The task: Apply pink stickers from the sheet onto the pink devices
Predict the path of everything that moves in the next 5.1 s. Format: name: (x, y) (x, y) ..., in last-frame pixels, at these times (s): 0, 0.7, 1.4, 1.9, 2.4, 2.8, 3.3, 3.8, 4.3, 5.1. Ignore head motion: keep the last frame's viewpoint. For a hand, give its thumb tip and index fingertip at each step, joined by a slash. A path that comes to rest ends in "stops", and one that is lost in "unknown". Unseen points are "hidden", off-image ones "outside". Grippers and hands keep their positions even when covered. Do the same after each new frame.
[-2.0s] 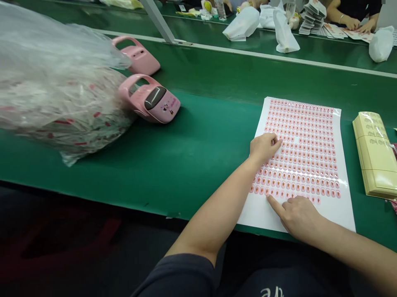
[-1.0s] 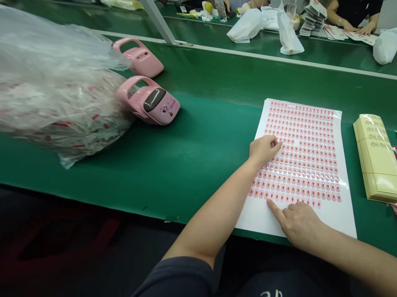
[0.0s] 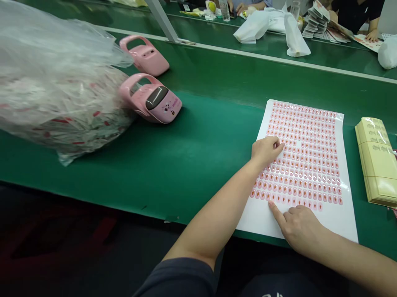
right hand: (287, 223)/(269, 205) (284, 220)/(269, 204) (286, 220)/(269, 203) (285, 223)/(269, 204) (284, 222)/(268, 203) (281, 209)/(274, 195) (285, 203)/(278, 198) (285, 205)/(280, 200) (281, 213)/(273, 205) (281, 210)/(268, 201)

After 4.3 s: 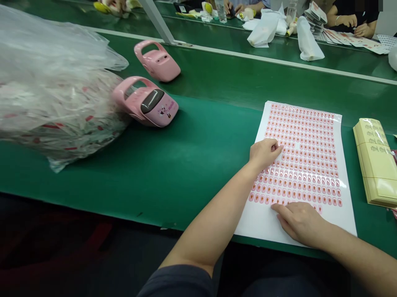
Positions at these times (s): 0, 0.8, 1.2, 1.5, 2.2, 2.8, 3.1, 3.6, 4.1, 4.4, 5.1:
right hand: (280, 216)/(272, 208) (281, 213)/(268, 203) (280, 214)/(267, 205) (279, 215)/(265, 203) (276, 218)/(267, 214) (277, 222)/(267, 216) (273, 219)/(265, 208) (275, 216)/(268, 213) (271, 219)/(264, 207) (273, 216)/(269, 211) (277, 195)/(278, 197)

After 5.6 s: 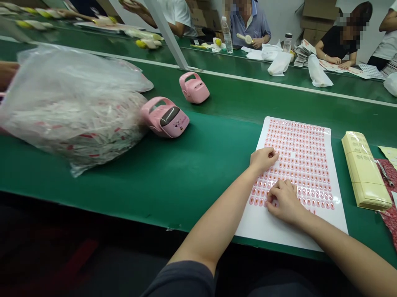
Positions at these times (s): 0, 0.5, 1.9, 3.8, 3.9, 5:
left hand: (278, 154)/(273, 160) (277, 154)/(272, 160) (272, 156)/(268, 162) (273, 153)/(265, 161) (273, 153)/(265, 161) (267, 167)/(267, 163)
right hand: (268, 203)/(269, 204) (269, 195)/(269, 193) (257, 197)/(260, 175) (369, 161)/(364, 162) (368, 162)/(363, 163) (370, 158)/(366, 162)

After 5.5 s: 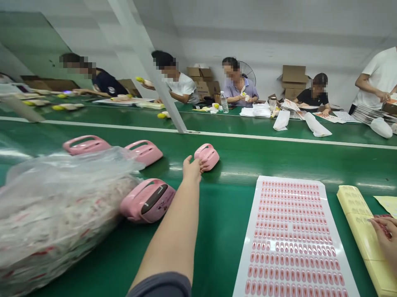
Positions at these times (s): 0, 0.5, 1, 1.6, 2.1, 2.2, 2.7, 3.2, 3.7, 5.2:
pink toy speaker with handle: (207, 157) (202, 155) (206, 158) (245, 185) (301, 258) (314, 281) outside (298, 273) (299, 274) (293, 268)
left hand: (203, 157)/(199, 153) (204, 149)/(201, 150) (206, 156)/(202, 155) (243, 178)/(241, 171) (307, 276)/(324, 278) outside/(301, 266) (274, 285)/(291, 278) (282, 255)/(282, 233) (287, 261)/(275, 234) (288, 265)/(265, 238)
right hand: (371, 223)/(372, 222) (369, 223)/(368, 223) (371, 226)/(372, 226) (364, 216)/(363, 217) (320, 250)/(317, 250) (309, 264)/(309, 265) (341, 263)/(337, 263) (321, 282)/(323, 289) (313, 275)/(317, 287) (309, 280)/(311, 292)

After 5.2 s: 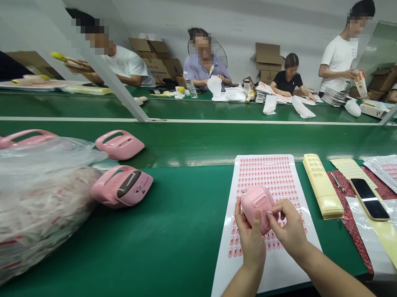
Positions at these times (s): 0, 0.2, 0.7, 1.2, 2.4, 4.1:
left hand: (255, 207)/(240, 198) (257, 207)/(240, 197) (254, 206)/(239, 197) (253, 200)/(246, 195) (246, 200)/(246, 190) (249, 201)/(253, 198)
right hand: (270, 213)/(271, 219) (270, 213)/(271, 219) (269, 214)/(273, 205) (268, 221)/(270, 212) (265, 201)/(272, 194) (269, 205)/(265, 208)

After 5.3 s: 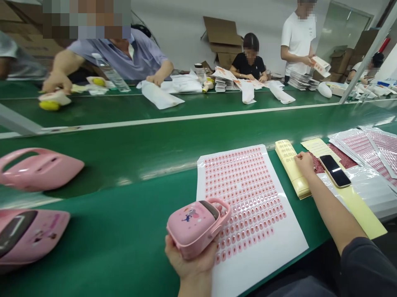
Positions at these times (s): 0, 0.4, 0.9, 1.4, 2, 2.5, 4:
pink toy speaker with handle: hidden (195, 228) (180, 272) (196, 272) (218, 274) (228, 267) (203, 276)
white sheet of pink stickers: (243, 206) (243, 206) (252, 226) (256, 229) (258, 254) stops
right hand: (296, 153)/(297, 151) (263, 205)/(266, 211) outside/(243, 271) (246, 296)/(240, 285) (244, 265)/(247, 268) (247, 258)/(245, 267) (252, 269)/(247, 260)

